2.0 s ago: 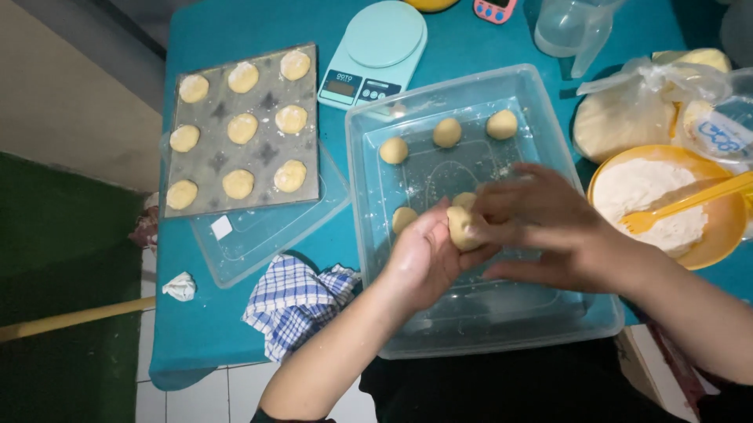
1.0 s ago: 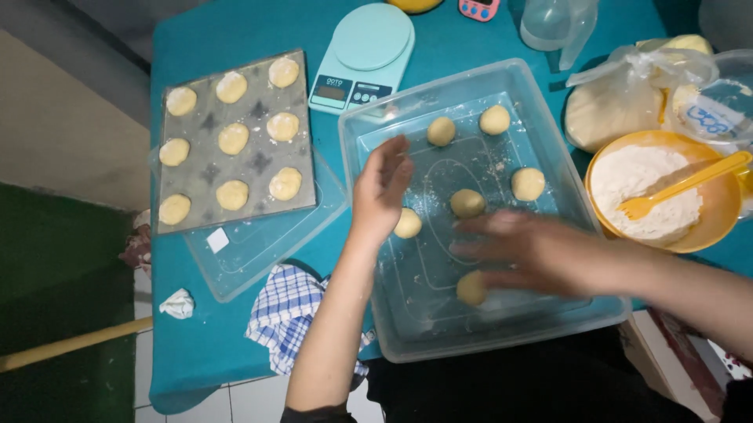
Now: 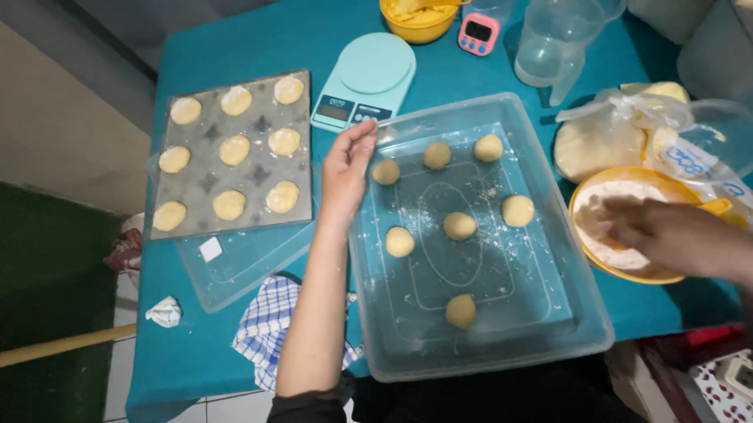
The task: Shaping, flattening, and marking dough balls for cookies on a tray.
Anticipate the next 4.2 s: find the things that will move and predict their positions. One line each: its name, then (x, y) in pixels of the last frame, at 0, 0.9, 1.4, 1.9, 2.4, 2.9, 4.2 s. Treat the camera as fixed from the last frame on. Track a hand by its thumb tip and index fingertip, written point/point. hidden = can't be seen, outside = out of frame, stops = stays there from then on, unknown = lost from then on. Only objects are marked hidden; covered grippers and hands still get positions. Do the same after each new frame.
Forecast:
left hand: (369, 140)/(370, 124) (330, 137)/(354, 120) (334, 135)/(356, 117) (341, 137)/(361, 122) (342, 136)/(360, 119) (341, 136)/(358, 119) (345, 136)/(363, 123)
right hand: (605, 232)/(600, 225) (397, 199)/(377, 185) (389, 195)/(379, 167) (492, 163)/(461, 159) (595, 238)/(598, 220) (457, 194)/(447, 145) (429, 196)/(431, 157)

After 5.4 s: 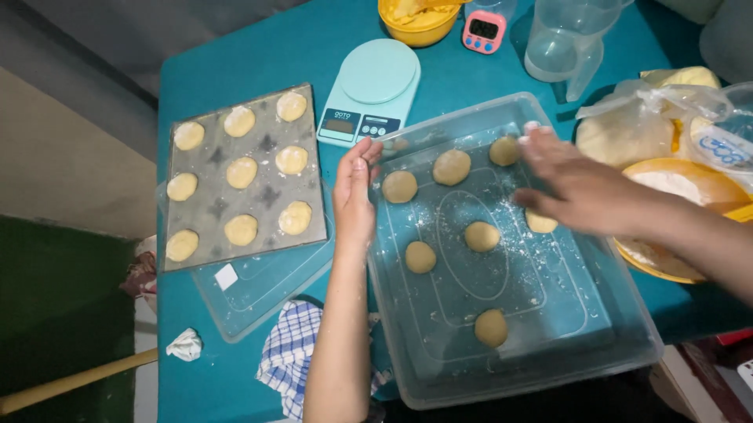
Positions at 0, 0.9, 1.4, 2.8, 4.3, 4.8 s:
right hand: (525, 195)/(527, 136) (476, 187)/(487, 151) (637, 213)/(640, 211) (506, 266)/(525, 209) (476, 304)/(459, 235) (634, 217)/(628, 201)

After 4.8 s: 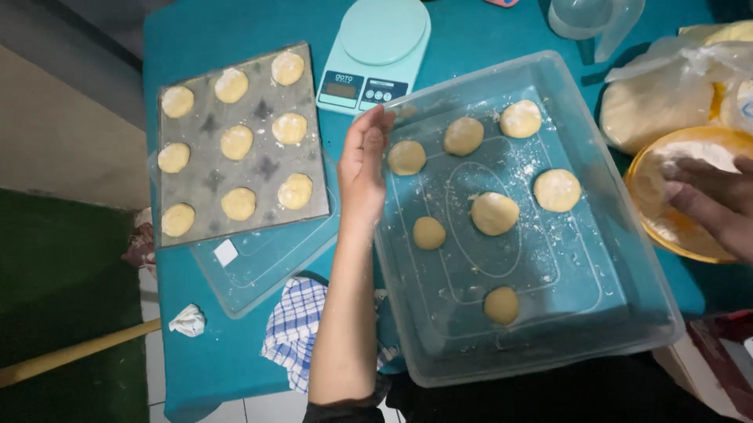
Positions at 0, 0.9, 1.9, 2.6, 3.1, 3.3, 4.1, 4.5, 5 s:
right hand: (660, 196)/(653, 179) (505, 268)/(486, 217) (519, 245)/(541, 177) (638, 209)/(640, 186) (442, 292)/(417, 232) (436, 289)/(412, 236) (432, 291)/(410, 239) unknown

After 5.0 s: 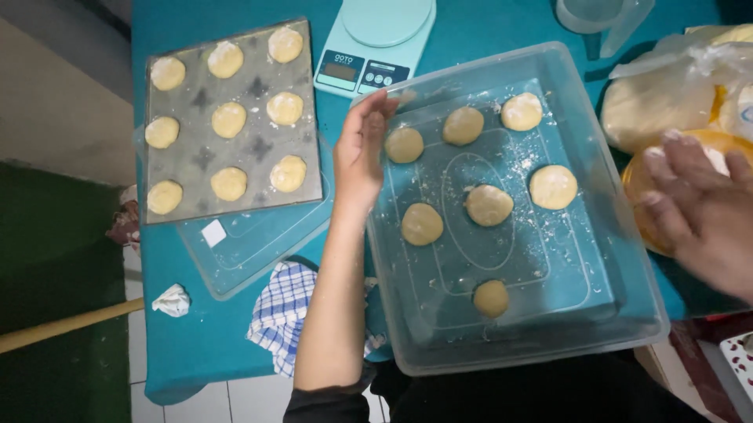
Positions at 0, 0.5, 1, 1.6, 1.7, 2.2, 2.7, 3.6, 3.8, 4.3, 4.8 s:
right hand: (640, 211)/(638, 175) (533, 351)/(483, 305) (513, 341)/(468, 320) (613, 258)/(580, 244) (675, 237)/(652, 224) (594, 261)/(558, 213) (522, 339)/(474, 306) (472, 203)/(448, 157) (458, 179)/(445, 138) (455, 176)/(441, 131) (486, 261)/(468, 200)

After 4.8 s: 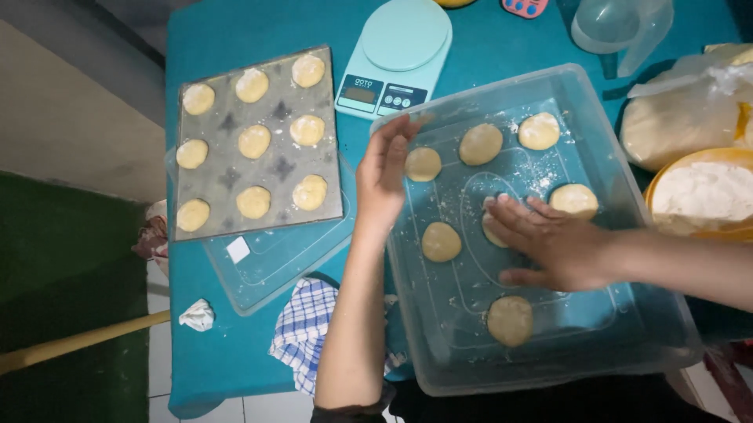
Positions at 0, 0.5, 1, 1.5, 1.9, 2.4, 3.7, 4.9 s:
yellow plastic fork: (750, 231) (750, 231) (750, 231) (750, 231) (750, 231) (750, 231) (750, 231) outside
right hand: (506, 278)/(486, 216) (459, 293)/(433, 232) (422, 231)/(402, 186) (439, 192)/(411, 172) (509, 166)/(532, 112) (504, 159)/(518, 115) (564, 364)/(508, 303) outside

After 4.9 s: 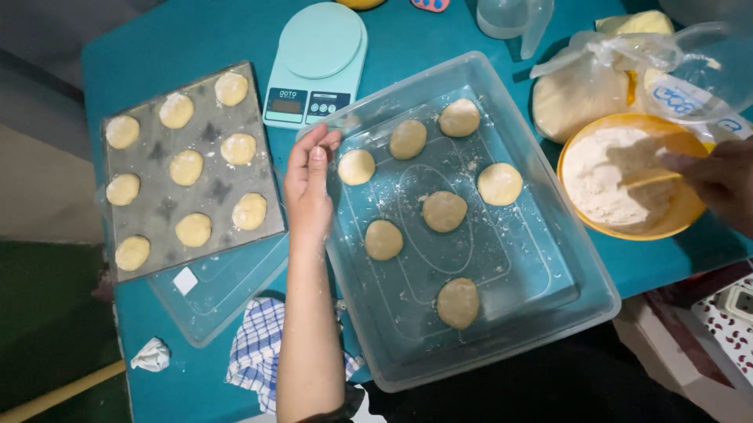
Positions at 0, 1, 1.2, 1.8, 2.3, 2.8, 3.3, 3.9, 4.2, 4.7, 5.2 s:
yellow plastic fork: (665, 175) (468, 106) (469, 101) (467, 100) (453, 113) (497, 152) (509, 175) (511, 160) (521, 167) (457, 203) (424, 209)
left hand: (319, 149)/(323, 127) (326, 149)/(330, 128) (329, 149)/(331, 130) (330, 150)/(332, 131) (330, 149)/(333, 130) (332, 148)/(334, 129) (333, 145)/(335, 125) (336, 148)/(337, 129) stops
right hand: (677, 195)/(655, 176) (477, 109)/(474, 101) (481, 105)/(487, 92) (478, 98)/(489, 72) (465, 114)/(470, 98) (516, 154)/(508, 147) (520, 172)/(519, 165) (524, 158)/(529, 141) (540, 167)/(543, 165) (474, 200)/(475, 195) (453, 203)/(455, 201)

